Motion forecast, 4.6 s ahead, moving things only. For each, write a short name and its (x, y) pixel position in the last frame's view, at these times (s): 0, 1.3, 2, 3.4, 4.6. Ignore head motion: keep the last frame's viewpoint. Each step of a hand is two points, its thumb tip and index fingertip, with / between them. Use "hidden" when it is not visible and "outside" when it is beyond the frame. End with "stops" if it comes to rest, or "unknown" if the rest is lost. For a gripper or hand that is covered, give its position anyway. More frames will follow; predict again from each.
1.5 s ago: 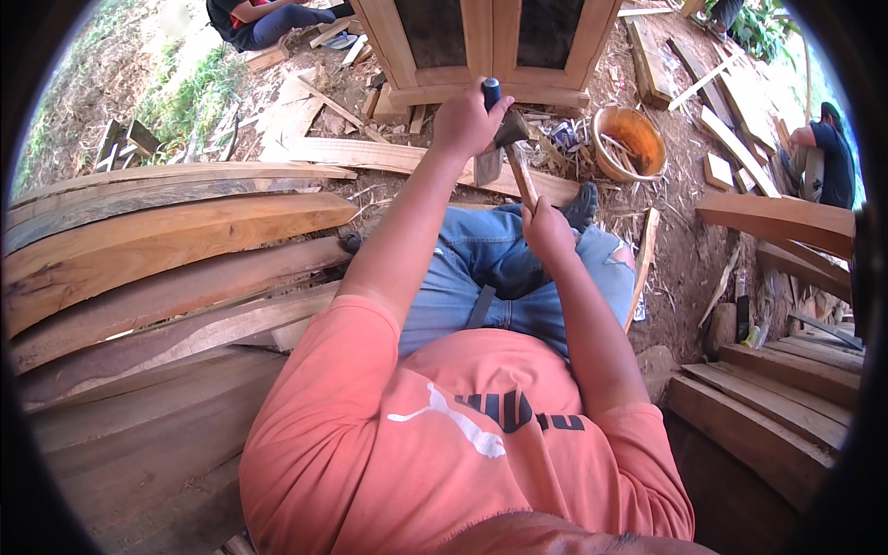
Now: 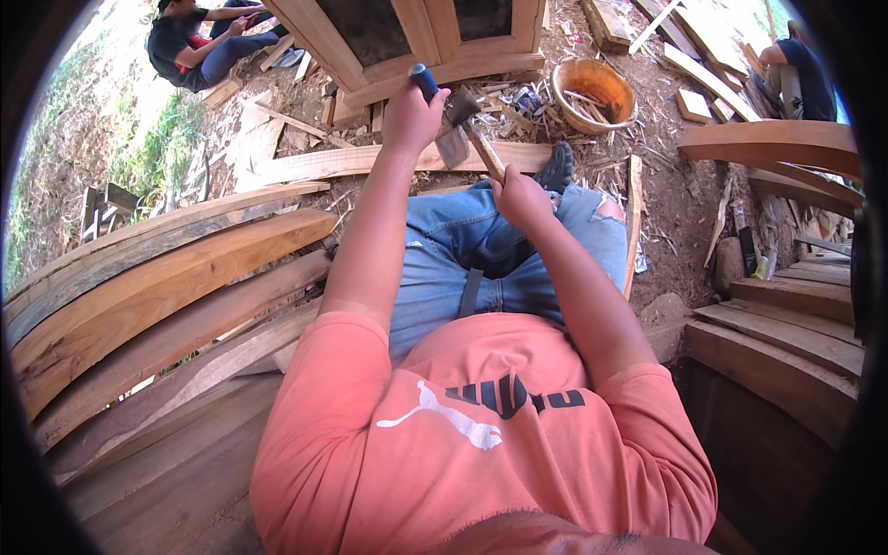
hatchet with wooden handle: (477, 136) (464, 63) (494, 21) (499, 59) (489, 45)
blue-handled chisel: (426, 87) (438, 78) stops
left hand: (449, 92)/(427, 89) (452, 86)/(436, 77) (457, 85)/(444, 78) (451, 86)/(440, 83) (454, 90)/(444, 87)
right hand: (494, 184)/(509, 183) (523, 117)/(545, 110) (531, 71)/(560, 70) (520, 99)/(546, 98) (515, 89)/(545, 88)

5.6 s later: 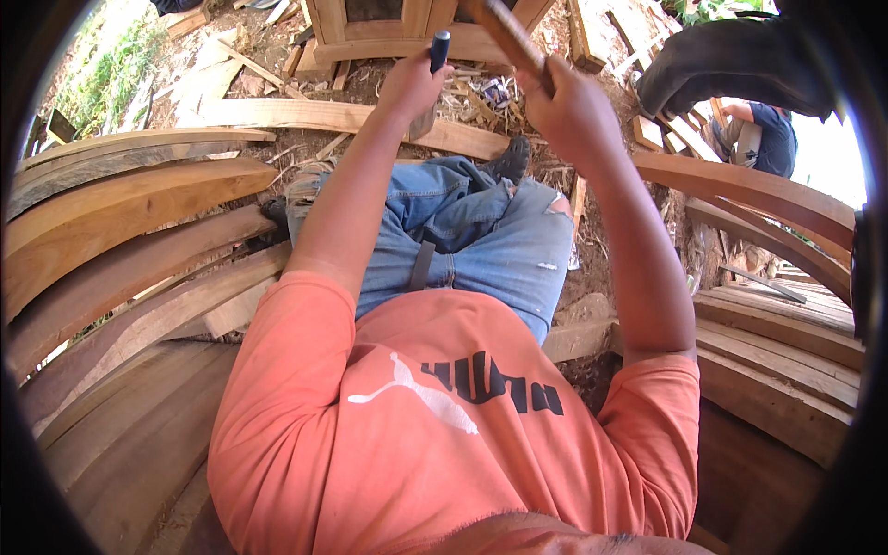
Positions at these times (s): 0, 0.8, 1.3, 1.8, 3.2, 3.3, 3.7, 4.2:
hatchet with wooden handle: (508, 33) (496, 60) (532, 65) (467, 118) (483, 100) (476, 95) (458, 111) (457, 112)
blue-handled chisel: (438, 55) (439, 58) (434, 59) (420, 54) stops
right hand: (522, 74)/(544, 82) (522, 113)/(543, 119) (536, 119)/(550, 128) (476, 166)/(491, 171) (483, 148)/(495, 153) (481, 147)/(496, 151) (469, 153)/(483, 156) (465, 155)/(483, 159)

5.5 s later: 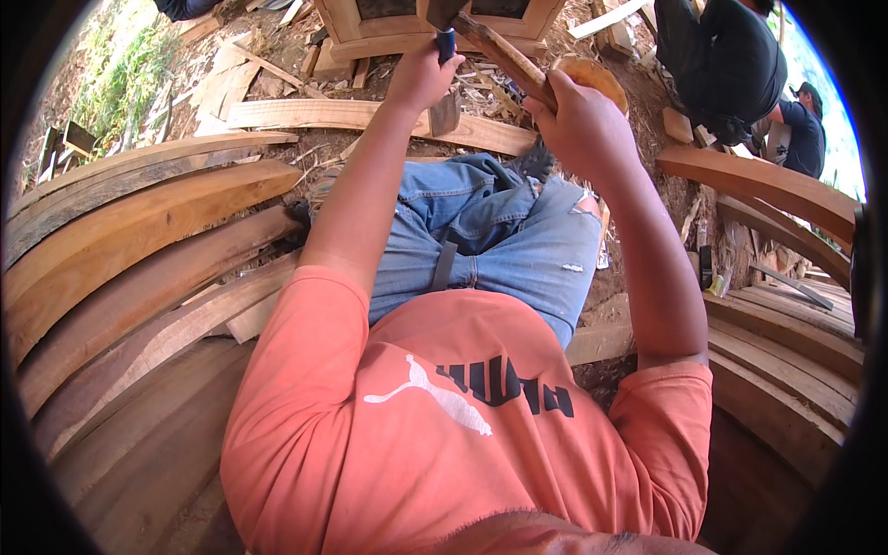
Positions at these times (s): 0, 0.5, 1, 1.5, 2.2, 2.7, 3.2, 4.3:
hatchet with wooden handle: (494, 47) (497, 50) (520, 42) (513, 108) (478, 117) (477, 112) (475, 107) (491, 116)
blue-handled chisel: (445, 50) (447, 52) (444, 49) (447, 49) (431, 48) (436, 53) (428, 56) (416, 150)
left hand: (462, 59)/(447, 53) (463, 58)/(449, 56) (460, 58)/(447, 55) (464, 57)/(449, 53) (451, 52)/(437, 49) (450, 58)/(437, 52) (445, 63)/(433, 58) (455, 117)/(446, 101)
right hand: (533, 97)/(557, 96) (533, 97)/(555, 93) (532, 99)/(554, 97) (502, 142)/(499, 152) (479, 151)/(471, 159) (478, 148)/(472, 156) (480, 145)/(482, 152) (502, 159)/(506, 152)

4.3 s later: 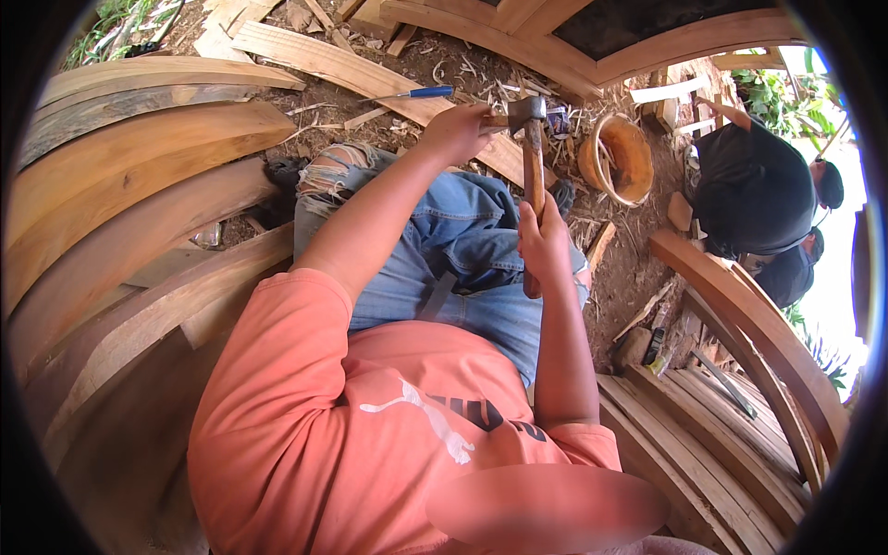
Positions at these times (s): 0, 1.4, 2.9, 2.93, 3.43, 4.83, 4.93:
hatchet with wooden handle: (533, 155) (562, 148) (552, 147) (548, 145) (546, 142) (556, 149) (552, 149)
small wooden block: (494, 125) (520, 121) (499, 120) (499, 120) (503, 125) (527, 114) (521, 126)
left hand: (491, 135)/(488, 114) (511, 123)/(509, 116) (384, 151)/(370, 127) (387, 150)/(376, 121) (499, 111)/(502, 104) (524, 117)/(519, 112) (517, 122)/(512, 120)
right hand: (526, 205)/(531, 197) (546, 200)/(552, 203) (535, 178)/(535, 190) (533, 179)/(534, 191) (527, 188)/(527, 197) (544, 196)/(548, 203) (543, 193)/(549, 200)

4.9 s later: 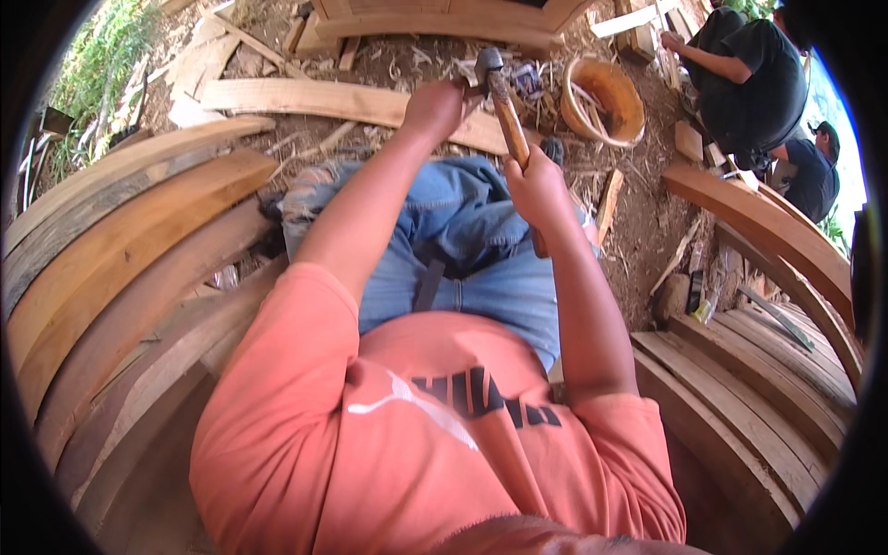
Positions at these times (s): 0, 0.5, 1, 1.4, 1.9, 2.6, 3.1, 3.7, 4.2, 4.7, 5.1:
hatchet with wooden handle: (505, 111) (500, 100) (511, 110) (519, 106) (536, 116) (537, 97) (529, 108) (533, 102) (529, 104) (519, 125) (526, 114)
small wooden block: (472, 99) (464, 102) (471, 90) (477, 90) (490, 97) (477, 62) (473, 91) (482, 81) (476, 79) (476, 106) (483, 87)
left hand: (467, 96)/(463, 96) (465, 98)/(460, 90) (471, 114)/(461, 107) (472, 86)/(464, 81) (489, 97)/(477, 92) (477, 74)/(464, 57) (464, 97)/(458, 87) (475, 89)/(466, 77) (469, 86)/(462, 75) (471, 107)/(469, 94) (474, 93)/(469, 81)
right hand: (509, 159)/(522, 164) (502, 156)/(516, 160) (511, 160)/(518, 166) (514, 154)/(524, 157) (527, 170)/(529, 179) (527, 148)/(535, 161) (526, 160)/(527, 145) (542, 176)/(541, 152) (543, 156)/(514, 164) (527, 174)/(504, 182) (533, 169)/(512, 188)

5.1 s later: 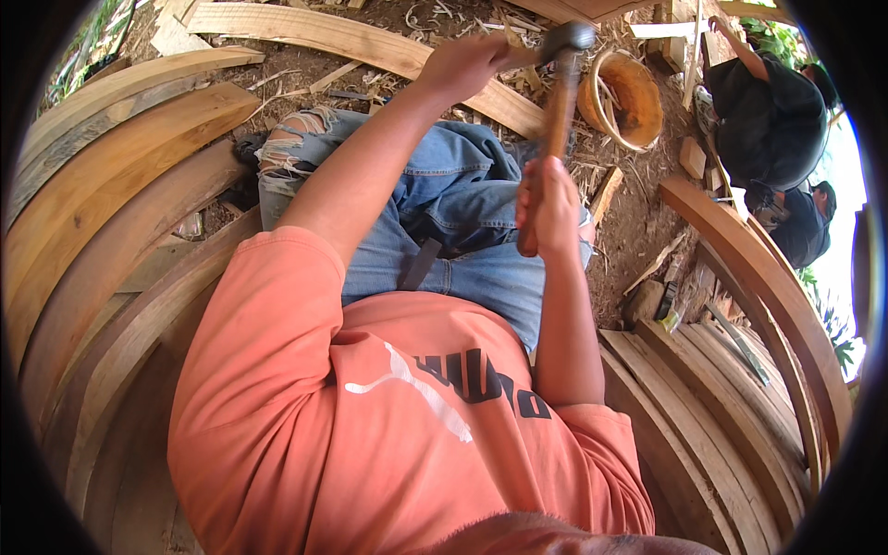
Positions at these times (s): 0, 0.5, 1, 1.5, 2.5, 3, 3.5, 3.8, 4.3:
hatchet with wooden handle: (561, 100) (543, 105) (539, 99) (533, 86) (497, 55) (506, 71) (532, 47) (508, 59) (500, 71)
small wooden block: (518, 58) (504, 74) (504, 71) (497, 70) (453, 64) (463, 66) (478, 15) (460, 63) (462, 70)
left hand: (503, 60)/(500, 47) (493, 76)/(488, 64) (490, 73)/(486, 47) (511, 150)/(515, 170) (515, 139)/(512, 135) (516, 158)/(514, 147) (530, 163)/(515, 132) (522, 142)/(513, 135) (509, 149)/(508, 146)
right hand: (555, 159)/(525, 172) (538, 160)/(513, 176) (531, 157)/(508, 174) (523, 145)/(500, 164) (495, 107)/(474, 136) (498, 122)/(480, 148) (517, 117)/(495, 142) (507, 104)/(486, 131) (491, 122)/(475, 146)

